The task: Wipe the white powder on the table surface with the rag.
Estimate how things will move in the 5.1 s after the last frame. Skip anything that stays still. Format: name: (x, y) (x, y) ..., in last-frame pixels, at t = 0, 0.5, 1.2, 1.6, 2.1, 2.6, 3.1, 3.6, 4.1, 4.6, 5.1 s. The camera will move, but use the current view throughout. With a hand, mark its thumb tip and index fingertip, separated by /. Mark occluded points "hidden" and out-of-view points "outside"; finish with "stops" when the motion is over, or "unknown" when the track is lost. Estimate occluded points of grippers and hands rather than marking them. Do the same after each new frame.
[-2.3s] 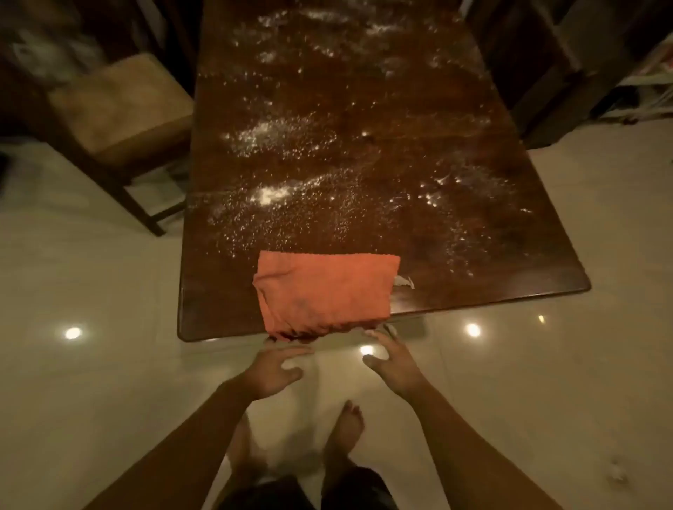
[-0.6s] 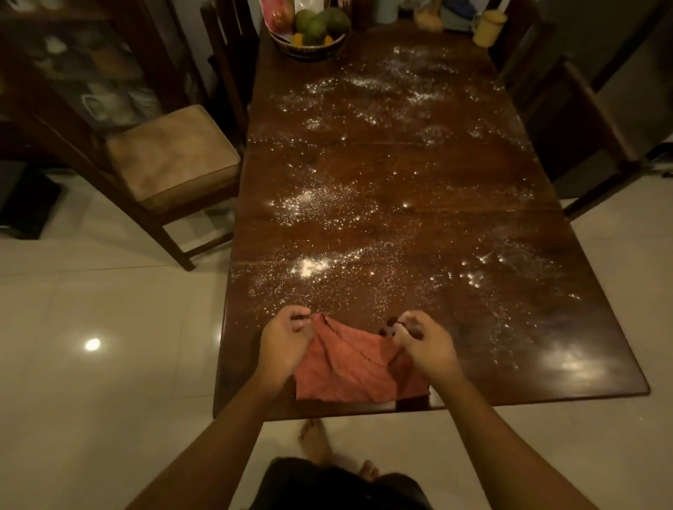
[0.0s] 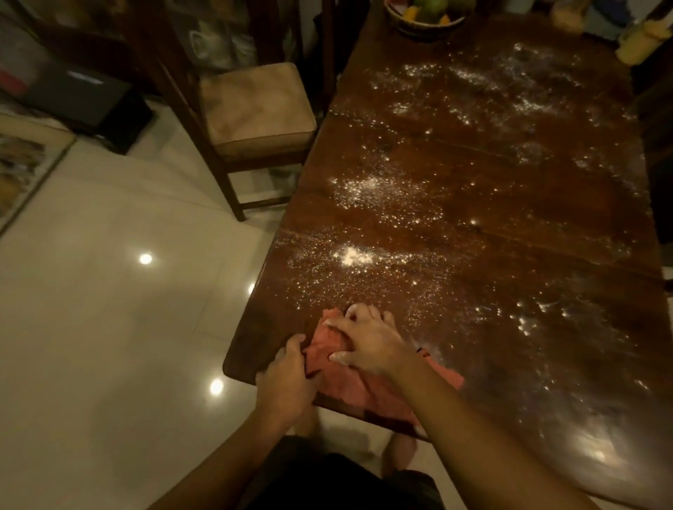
orange rag: (366, 373) (421, 387) (450, 400) (430, 394) (428, 387) (469, 356) (506, 364) (578, 385) (598, 348) (571, 326) (589, 317)
left hand: (328, 371)/(307, 339) (392, 383)/(393, 378) (433, 397)/(429, 386) (399, 400)/(385, 372) (387, 376)/(386, 354) (389, 391)/(388, 354) (443, 379)/(448, 341) (504, 375)/(501, 329) (503, 378)/(510, 331) stops
right hand: (333, 351)/(328, 315) (412, 370)/(416, 363) (461, 391)/(446, 351) (418, 405)/(405, 357) (414, 398)/(407, 358) (453, 362)/(461, 331) (483, 377)/(488, 342) (555, 401)/(549, 364) (586, 361)/(573, 330) (561, 340)/(553, 309) (578, 336)/(579, 304)

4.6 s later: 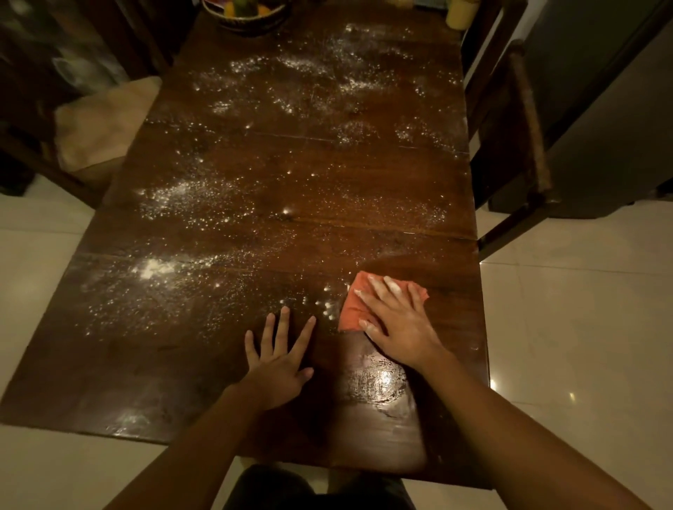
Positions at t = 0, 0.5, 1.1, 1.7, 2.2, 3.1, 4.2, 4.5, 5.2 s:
orange rag: (379, 303) (395, 291) (365, 320) (375, 335) (400, 308) (324, 303) (211, 325) (195, 308) (144, 306)
left hand: (310, 371)/(312, 320) (311, 370)/(311, 318) (314, 371)/(312, 319) (313, 370)/(312, 319) (303, 373)/(300, 330) (263, 392)/(275, 352) (55, 375)/(62, 331) (67, 372)/(59, 330) (71, 371)/(56, 331)
right hand: (364, 320)/(361, 289) (382, 312)/(384, 279) (352, 349)/(343, 323) (372, 325)/(345, 290) (369, 302)/(370, 272) (316, 326)/(310, 304) (185, 353)/(184, 317) (158, 327)/(171, 291) (126, 336)/(119, 306)

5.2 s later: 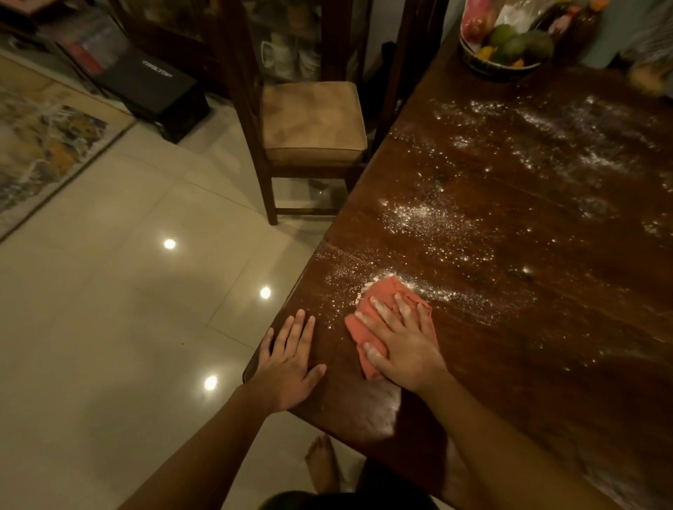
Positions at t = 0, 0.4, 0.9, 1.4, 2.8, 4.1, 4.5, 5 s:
orange rag: (391, 322) (368, 301) (405, 279) (444, 290) (426, 315) (403, 259) (368, 247) (344, 233)
left hand: (326, 363)/(307, 315) (326, 364)/(305, 315) (330, 364)/(309, 314) (333, 361)/(311, 314) (309, 373)/(319, 324) (324, 307)/(344, 264) (323, 292)/(340, 256) (299, 274)/(319, 236)
right hand: (369, 345)/(363, 311) (346, 320)/(340, 291) (383, 292)/(380, 262) (420, 305)/(417, 274) (404, 335)/(413, 303) (390, 286)/(383, 261) (353, 281)/(344, 253) (327, 261)/(321, 240)

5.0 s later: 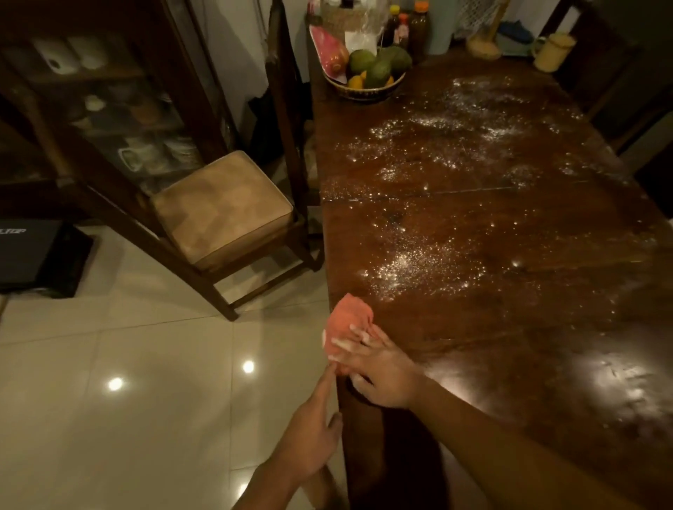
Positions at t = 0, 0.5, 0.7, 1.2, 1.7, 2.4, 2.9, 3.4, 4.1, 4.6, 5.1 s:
orange rag: (351, 332) (358, 378) (385, 331) (512, 382) (603, 393) (614, 377) (575, 358) (461, 470) (375, 416) (390, 393) (483, 342)
left hand: (341, 412)/(336, 357) (315, 388)/(318, 345) (327, 397)/(333, 352) (352, 377)/(360, 331) (419, 386)/(424, 332) (442, 392)/(427, 332) (432, 390)/(426, 331) (371, 380)/(398, 345) (325, 351)/(346, 314) (343, 336)/(370, 315) (398, 352)/(437, 331)
right hand: (355, 374)/(332, 352) (361, 415)/(341, 388) (366, 343)/(364, 317) (471, 376)/(491, 355) (579, 376)/(596, 366) (575, 355)/(590, 337) (539, 342)/(552, 320) (412, 468)/(422, 427) (346, 434)/(346, 397) (366, 410)/(364, 376) (449, 352)/(447, 326)

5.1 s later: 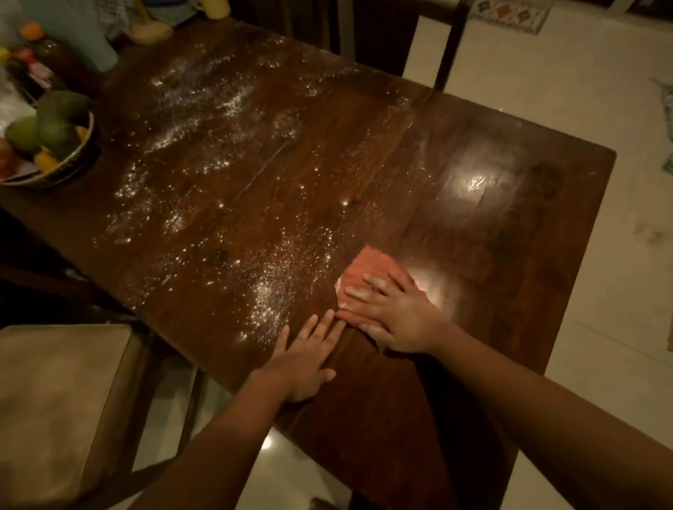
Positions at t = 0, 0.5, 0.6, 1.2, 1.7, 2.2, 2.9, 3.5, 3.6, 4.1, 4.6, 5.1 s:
orange rag: (379, 290) (360, 219) (367, 221) (364, 215) (376, 223) (384, 245) (336, 202) (244, 193) (246, 198) (248, 164) (228, 165) (274, 222)
left hand: (333, 369)/(343, 318) (336, 371)/(343, 318) (334, 373)/(343, 320) (333, 370)/(344, 319) (339, 368)/(341, 318) (328, 359)/(334, 308) (215, 304)/(213, 266) (217, 307)/(215, 267) stops
right hand: (366, 325)/(346, 305) (345, 243)/(329, 224) (356, 244)/(338, 227) (356, 231)/(339, 215) (359, 243)/(347, 222) (365, 267)/(357, 247) (315, 198)/(320, 183) (235, 210)/(226, 196) (240, 210)/(228, 197) (236, 171)/(235, 154) (218, 180)/(207, 160) (282, 235)/(254, 231)

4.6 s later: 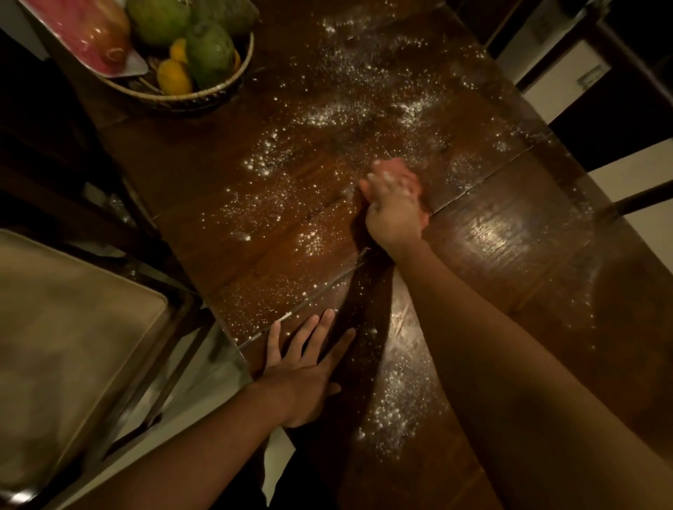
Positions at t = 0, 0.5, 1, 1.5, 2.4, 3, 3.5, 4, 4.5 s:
orange rag: (393, 195) (440, 310) (497, 391) (422, 328) (424, 266) (376, 288) (431, 394) (411, 481) (377, 433)
left hand: (332, 381)/(350, 329) (330, 380)/(352, 329) (331, 376)/(354, 328) (331, 376)/(349, 322) (329, 374)/(331, 309) (332, 374)/(330, 308) (332, 378)/(337, 314) (340, 383)/(342, 322) (338, 391)/(344, 324)
right hand: (373, 206)/(367, 173) (438, 325)/(415, 310) (489, 415)/(467, 386) (394, 351)/(389, 313) (401, 279)/(399, 246) (365, 318)/(344, 288) (421, 425)/(398, 392) outside/(378, 476) (382, 468)/(354, 444)

